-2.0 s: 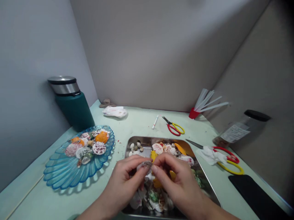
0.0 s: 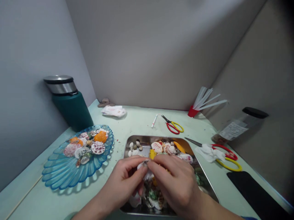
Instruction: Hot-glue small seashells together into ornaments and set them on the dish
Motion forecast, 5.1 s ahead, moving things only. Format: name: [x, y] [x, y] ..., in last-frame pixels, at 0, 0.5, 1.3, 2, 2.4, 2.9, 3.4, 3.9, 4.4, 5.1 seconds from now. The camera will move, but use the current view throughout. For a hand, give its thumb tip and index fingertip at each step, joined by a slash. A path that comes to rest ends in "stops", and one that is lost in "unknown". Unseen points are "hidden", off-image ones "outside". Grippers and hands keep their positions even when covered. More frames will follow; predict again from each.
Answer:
left hand: [150, 166]/[156, 165] [147, 162]/[151, 157] [148, 162]/[148, 164] [148, 163]/[149, 163] [148, 162]/[149, 165] [148, 163]/[149, 165] [149, 163]/[149, 165] [148, 162]/[150, 162] [148, 163]/[150, 165] [149, 164]/[149, 166]
right hand: [154, 168]/[148, 168] [154, 167]/[152, 164] [152, 168]/[153, 169] [152, 168]/[153, 169] [154, 168]/[154, 170] stops

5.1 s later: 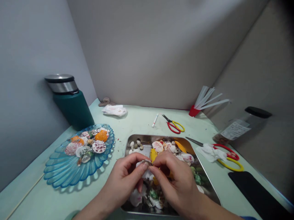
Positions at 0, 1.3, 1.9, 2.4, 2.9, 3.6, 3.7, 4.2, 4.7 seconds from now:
left hand: [150, 163]/[150, 166] [150, 162]/[148, 160] [150, 161]/[147, 158] [146, 160]/[143, 163] [148, 160]/[149, 160] [148, 161]/[147, 165] [148, 160]/[147, 166] [149, 163]/[150, 160] [148, 162]/[149, 164]
right hand: [155, 168]/[156, 171] [156, 165]/[152, 165] [152, 166]/[154, 168] [149, 170]/[154, 177] [153, 168]/[158, 179] [152, 169]/[158, 181] [152, 171]/[158, 183] [150, 168]/[159, 182] [149, 168]/[159, 181]

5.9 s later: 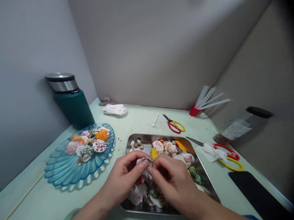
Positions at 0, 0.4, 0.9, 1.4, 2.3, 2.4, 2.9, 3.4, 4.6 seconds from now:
white scallop shell ornament: [145, 164] [146, 164] [147, 164] [148, 164] [147, 166] [148, 166] [148, 162] [148, 159] [89, 144]
left hand: [149, 161]/[150, 161] [149, 160]/[150, 156] [149, 162]/[150, 162] [149, 160]/[150, 162] [149, 161]/[151, 161] [148, 159]/[150, 160] [141, 152]/[146, 160] [141, 156]/[147, 159] [101, 143]/[97, 135]
right hand: [151, 169]/[157, 178] [152, 166]/[157, 175] [155, 168]/[157, 174] [155, 169]/[156, 171] [157, 168]/[157, 175] [157, 168]/[156, 175] [156, 159]/[160, 173] [154, 161]/[159, 174] [152, 166]/[155, 177]

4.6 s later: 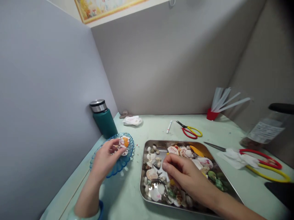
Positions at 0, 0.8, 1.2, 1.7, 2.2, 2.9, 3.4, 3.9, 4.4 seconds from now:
white scallop shell ornament: [117, 147] [112, 151] [113, 152] [114, 155] stops
yellow hot glue gun: [173, 180] [173, 180] [173, 180] [177, 172] [195, 146] [198, 143] [198, 142] [198, 142] [200, 144]
left hand: [125, 146]/[122, 141] [120, 149]/[116, 145] [132, 151]/[130, 145] [159, 175]/[160, 175] [155, 160]/[156, 163] [170, 171]/[169, 174] [177, 176]/[181, 180] [173, 165]/[174, 168] [178, 186]/[178, 189]
right hand: [164, 163]/[168, 172] [164, 163]/[168, 172] [176, 162]/[179, 167] [188, 182]/[184, 171] [190, 155]/[187, 145] [192, 151]/[190, 146] [192, 150]/[189, 146] [193, 151]/[194, 151] [194, 151]/[193, 150]

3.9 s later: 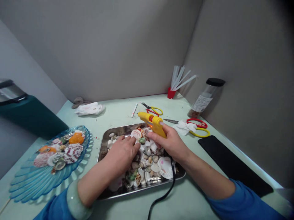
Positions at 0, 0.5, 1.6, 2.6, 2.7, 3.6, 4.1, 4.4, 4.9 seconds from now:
left hand: [134, 150]/[136, 152] [136, 171]/[137, 172] [123, 152]/[126, 152] [127, 147]/[131, 148] [121, 144]/[124, 145] [117, 157]/[119, 158] [115, 165]/[118, 169] [114, 161]/[121, 162] [123, 156]/[121, 159]

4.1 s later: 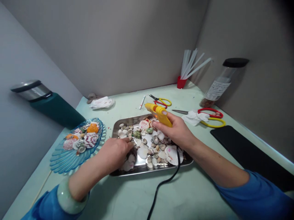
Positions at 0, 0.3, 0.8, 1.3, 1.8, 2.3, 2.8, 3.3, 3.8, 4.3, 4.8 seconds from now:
left hand: [124, 150]/[127, 154] [123, 147]/[130, 148] [132, 143]/[130, 146] [132, 137]/[132, 140] [131, 144]/[133, 143] [123, 131]/[125, 132] [125, 137]/[129, 139] [124, 148]/[124, 149] [124, 147]/[126, 148] [131, 138]/[132, 140] [127, 147]/[129, 151]

